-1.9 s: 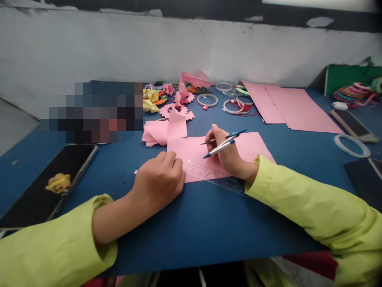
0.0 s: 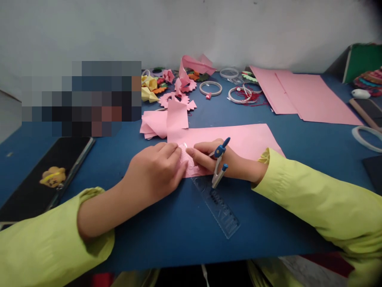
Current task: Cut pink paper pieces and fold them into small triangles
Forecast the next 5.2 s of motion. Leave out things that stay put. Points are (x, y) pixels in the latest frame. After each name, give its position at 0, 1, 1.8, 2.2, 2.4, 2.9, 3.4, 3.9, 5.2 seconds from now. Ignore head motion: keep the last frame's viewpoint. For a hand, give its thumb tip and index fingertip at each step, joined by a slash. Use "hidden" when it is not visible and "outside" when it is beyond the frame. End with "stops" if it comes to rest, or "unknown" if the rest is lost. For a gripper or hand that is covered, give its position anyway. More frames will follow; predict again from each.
clear plastic ruler: (208, 194) (171, 198) (170, 200) (170, 198) (168, 199) (159, 205) (159, 199) (156, 197) (155, 196)
blue and silver drawing compass: (218, 159) (220, 143) (217, 144) (216, 147) (217, 143) (196, 136) (188, 135) (188, 137) (188, 139)
left hand: (184, 161)/(180, 158) (171, 182)/(175, 155) (174, 159)/(174, 157) (177, 170)/(176, 153) (176, 182)/(174, 155) (167, 187)/(171, 158) (167, 181)/(169, 153) (161, 180)/(174, 155) (162, 186)/(169, 155)
right hand: (184, 154)/(205, 166) (193, 127)/(207, 147) (190, 132)/(201, 143) (192, 133)/(200, 136) (191, 134)/(198, 136) (177, 134)/(178, 143) (172, 135)/(174, 147) (171, 138)/(173, 147) (173, 144)/(173, 153)

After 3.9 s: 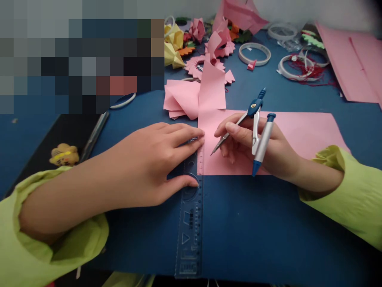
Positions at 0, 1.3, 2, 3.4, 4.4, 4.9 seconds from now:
blue and silver drawing compass: (252, 124) (248, 128) stops
left hand: (196, 177)/(211, 145) (198, 185)/(204, 144) (196, 186)/(201, 145) stops
right hand: (226, 124)/(219, 136) (221, 132)/(218, 144) (221, 132)/(216, 144) (220, 134)/(215, 145) stops

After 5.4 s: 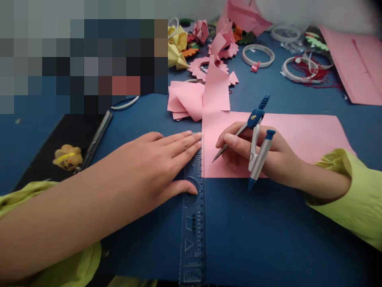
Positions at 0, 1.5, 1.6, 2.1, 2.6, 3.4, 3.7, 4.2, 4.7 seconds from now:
blue and silver drawing compass: (252, 132) (245, 133) (244, 133) (244, 133) (243, 133) (246, 130) (242, 133) (240, 133) (239, 135)
right hand: (225, 139)/(219, 149) (222, 128)/(219, 129) (221, 129)/(218, 128) (222, 130)/(218, 130) (220, 131)/(217, 131) (224, 126)/(221, 131) (224, 128)/(217, 130) stops

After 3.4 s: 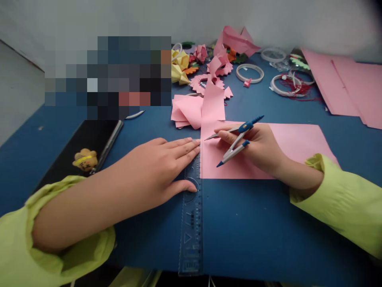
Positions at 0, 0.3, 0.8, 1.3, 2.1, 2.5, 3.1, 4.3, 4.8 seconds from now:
blue and silver drawing compass: (237, 137) (233, 139) (232, 140) (230, 142) (231, 137) (229, 137) (228, 125) (241, 116) (326, 97)
left hand: (199, 184)/(202, 150) (198, 185)/(203, 150) (197, 184)/(202, 150) (199, 186)/(203, 149) (196, 184)/(203, 150) (200, 182)/(203, 152) (200, 184)/(204, 151) (187, 152)/(198, 149) (177, 149)/(194, 149)
right hand: (219, 133)/(216, 137) (219, 135)/(213, 137) (219, 136)/(213, 133) (220, 136)/(212, 135) (218, 131)/(212, 137) (217, 132)/(210, 134) (217, 132)/(212, 138) (231, 121)/(227, 129) (320, 110)/(316, 122)

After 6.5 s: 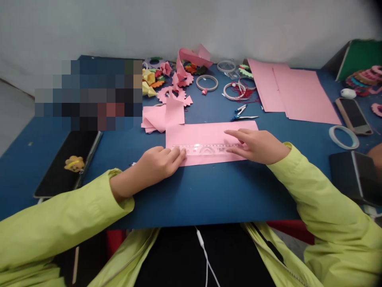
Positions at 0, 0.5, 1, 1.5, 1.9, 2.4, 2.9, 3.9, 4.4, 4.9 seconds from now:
clear plastic ruler: (204, 150) (197, 144) (195, 144) (194, 142) (195, 143) (194, 142) (194, 142) (198, 150) (195, 144) (195, 144)
left hand: (178, 156)/(184, 154) (169, 153)/(176, 149) (162, 155)/(170, 150) (157, 154)/(171, 149) (154, 156)/(171, 149) (153, 155)/(172, 149) (151, 156)/(171, 150) unknown

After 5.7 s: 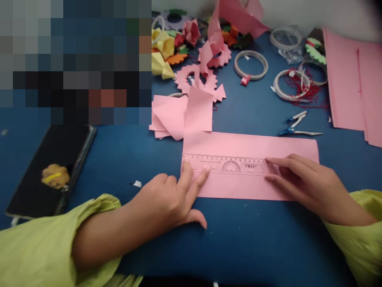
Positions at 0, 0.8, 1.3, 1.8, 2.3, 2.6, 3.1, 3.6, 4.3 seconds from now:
clear plastic ruler: (224, 165) (210, 175) (198, 171) (205, 166) (219, 166) (226, 171) (222, 167) (228, 167) (228, 170)
long pink paper sheet: (249, 167) (239, 180) (256, 158) (253, 163) (253, 164) (254, 166) (254, 164) (254, 166) (257, 172)
left hand: (209, 220)/(206, 171) (208, 221)/(202, 166) (208, 223)/(196, 171) (208, 222)/(206, 168) (207, 212)/(205, 170) (231, 215)/(229, 181) (238, 212)/(230, 172) stops
right hand: (271, 179)/(268, 164) (196, 153)/(182, 149) (194, 163)/(207, 163) (245, 173)/(234, 168) (268, 177)/(255, 164) (268, 177)/(255, 165) (269, 178)/(255, 166) (314, 190)/(285, 185) (282, 201)/(267, 187)

